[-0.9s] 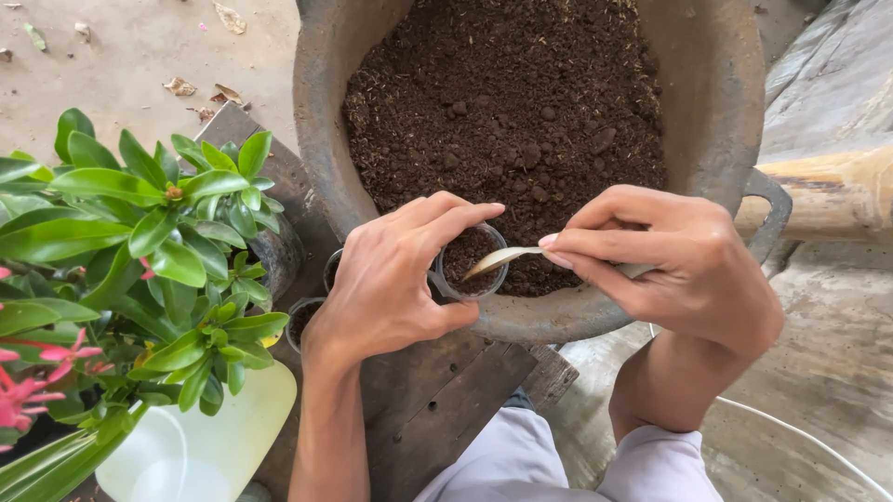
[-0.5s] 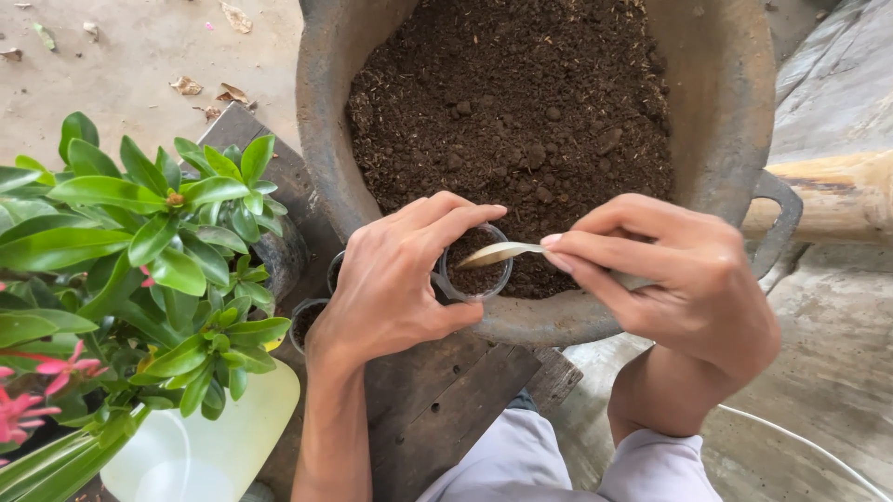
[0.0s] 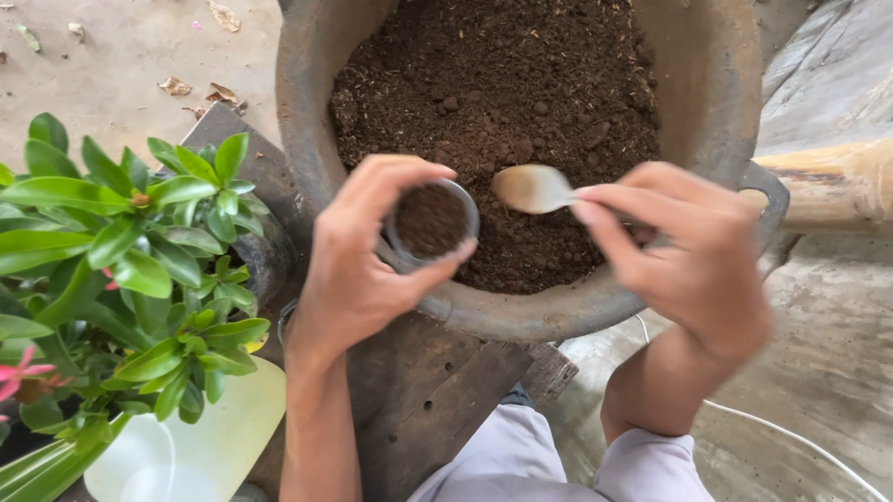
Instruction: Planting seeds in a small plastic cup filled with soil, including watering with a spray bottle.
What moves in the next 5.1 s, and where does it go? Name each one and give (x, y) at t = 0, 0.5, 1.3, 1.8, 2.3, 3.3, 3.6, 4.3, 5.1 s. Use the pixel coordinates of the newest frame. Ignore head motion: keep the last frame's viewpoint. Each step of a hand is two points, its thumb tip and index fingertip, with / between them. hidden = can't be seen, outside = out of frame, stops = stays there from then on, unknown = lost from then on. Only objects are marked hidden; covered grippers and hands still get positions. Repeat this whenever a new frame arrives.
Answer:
small clear plastic cup of soil: (431, 222) (441, 224) (445, 215) (451, 249) (452, 250) (451, 214) (451, 215) (448, 228) (446, 217)
metal spoon: (541, 190) (507, 230) (544, 223) (518, 237) (481, 245) (523, 224) (546, 223) (526, 242) (505, 229)
left hand: (474, 244)/(449, 178) (480, 239)/(454, 188) (454, 254)/(456, 170) (492, 263)/(438, 215) (494, 273)/(440, 214) (476, 236)/(464, 162) (472, 236)/(463, 165) (487, 239)/(458, 191) (476, 239)/(445, 169)
right hand: (576, 204)/(579, 198) (525, 242)/(523, 239) (581, 235)/(576, 231) (562, 258)/(565, 246) (537, 260)/(537, 251) (543, 233)/(540, 231) (569, 233)/(566, 229) (547, 245)/(541, 244) (527, 229)/(520, 231)

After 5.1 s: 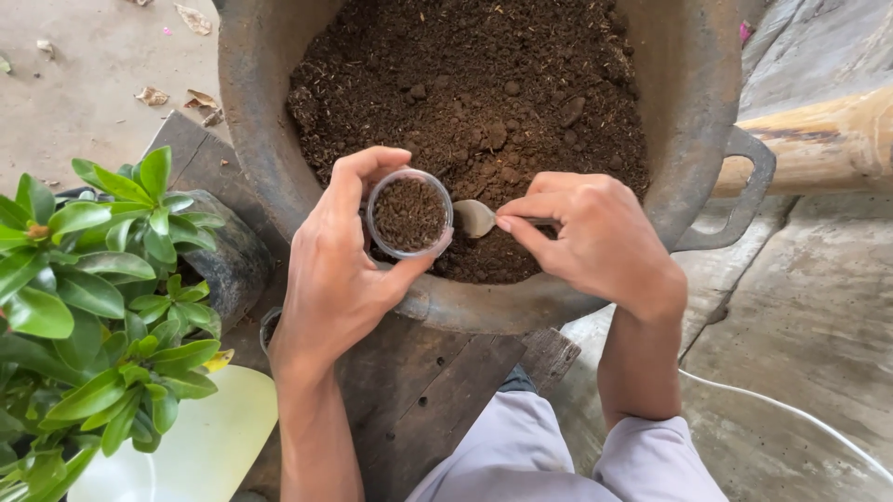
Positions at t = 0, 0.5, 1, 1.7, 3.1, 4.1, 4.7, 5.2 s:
small clear plastic cup of soil: (409, 213) (404, 233) (404, 229) (389, 212) (416, 237) (422, 246) (423, 245) (435, 247)
metal spoon: (479, 219) (513, 218) (518, 214) (496, 222) (434, 235) (449, 220) (451, 255) (532, 251)
left hand: (443, 233)/(403, 163) (452, 231)/(403, 204) (436, 238)/(409, 199) (414, 240)/(377, 156) (475, 257)/(397, 216) (468, 269)/(425, 208) (465, 269)/(426, 208) (481, 273)/(448, 204)
right hand: (500, 218)/(495, 219) (547, 220)/(542, 216) (554, 214)/(551, 216) (524, 228)/(518, 223) (475, 249)/(474, 247) (505, 228)/(509, 228) (510, 266)/(505, 254) (553, 248)/(559, 254)

